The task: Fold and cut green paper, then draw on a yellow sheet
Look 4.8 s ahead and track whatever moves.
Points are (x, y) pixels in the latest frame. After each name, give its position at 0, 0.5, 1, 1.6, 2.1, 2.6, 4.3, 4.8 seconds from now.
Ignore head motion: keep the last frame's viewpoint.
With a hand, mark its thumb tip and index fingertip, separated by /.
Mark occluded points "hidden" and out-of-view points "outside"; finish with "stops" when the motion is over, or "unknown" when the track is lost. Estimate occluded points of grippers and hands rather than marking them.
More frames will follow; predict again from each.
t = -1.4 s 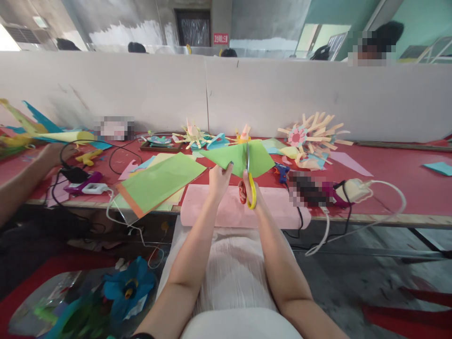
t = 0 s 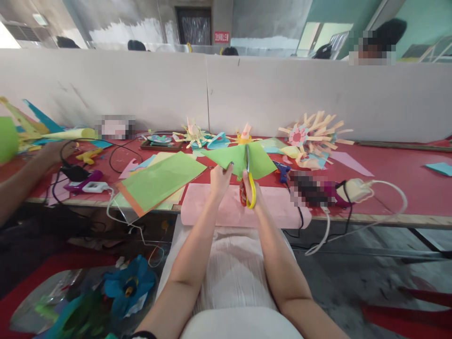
yellow and red scissors: (249, 182) (247, 182) (249, 181) (252, 179) (252, 180) (266, 189) stops
large green paper triangle: (228, 156) (228, 158) (225, 160) (219, 162) (226, 163) (230, 167) (227, 166) (237, 161)
left hand: (232, 164)/(231, 171) (232, 164)/(230, 173) (226, 165)/(226, 171) (223, 166)/(220, 170) (228, 169)/(222, 176) (234, 172)/(229, 176) (231, 173)/(230, 172) (236, 174)/(234, 176)
right hand: (243, 171)/(243, 187) (242, 171)/(241, 187) (242, 172)/(243, 186) (251, 179)/(257, 180) (255, 163)/(250, 169) unknown

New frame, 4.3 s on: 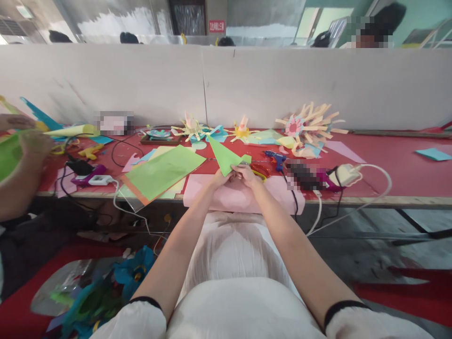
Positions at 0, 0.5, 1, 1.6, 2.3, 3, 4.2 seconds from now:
large green paper triangle: (225, 156) (234, 151) (243, 146) (230, 147) (230, 149) (236, 154) (235, 157)
left hand: (228, 164)/(228, 162) (234, 164)/(232, 166) (207, 158)/(203, 152) (223, 159)/(221, 164) (220, 156)/(220, 164) (231, 161)/(227, 164) (230, 161)/(228, 163)
right hand: (231, 166)/(238, 171) (235, 160)/(241, 168) (241, 157)/(246, 165) (237, 159)/(243, 165) (241, 155)/(243, 162) (243, 155)/(241, 158) unknown

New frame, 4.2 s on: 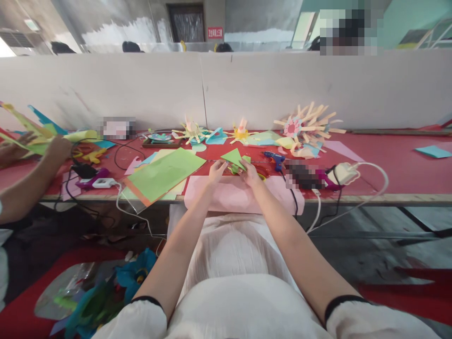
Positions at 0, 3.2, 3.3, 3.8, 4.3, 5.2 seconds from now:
large green paper triangle: (234, 158) (235, 174) (236, 174) (236, 178) (238, 181) (237, 187)
left hand: (229, 162)/(227, 164) (220, 159)/(227, 163) unknown

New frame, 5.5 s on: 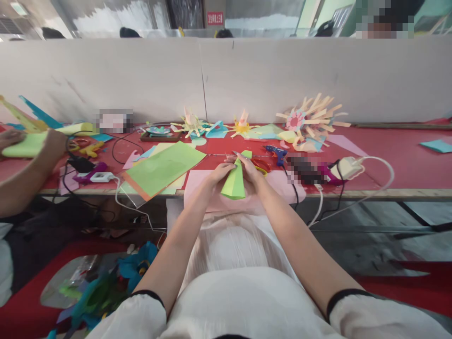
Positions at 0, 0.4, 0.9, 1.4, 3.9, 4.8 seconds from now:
large green paper triangle: (234, 182) (235, 184) (235, 185) (234, 185) (225, 181) (225, 183)

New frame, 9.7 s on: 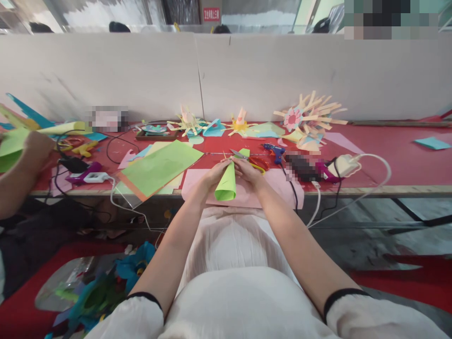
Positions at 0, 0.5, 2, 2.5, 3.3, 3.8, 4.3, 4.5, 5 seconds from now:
right hand: (231, 156)/(226, 162) (229, 157)/(225, 162) (231, 158)/(231, 166) (236, 151)/(224, 162) (231, 156)/(236, 167) (230, 156)/(226, 163) (229, 158)/(232, 165) (230, 157)/(229, 165) (231, 157)/(222, 161)

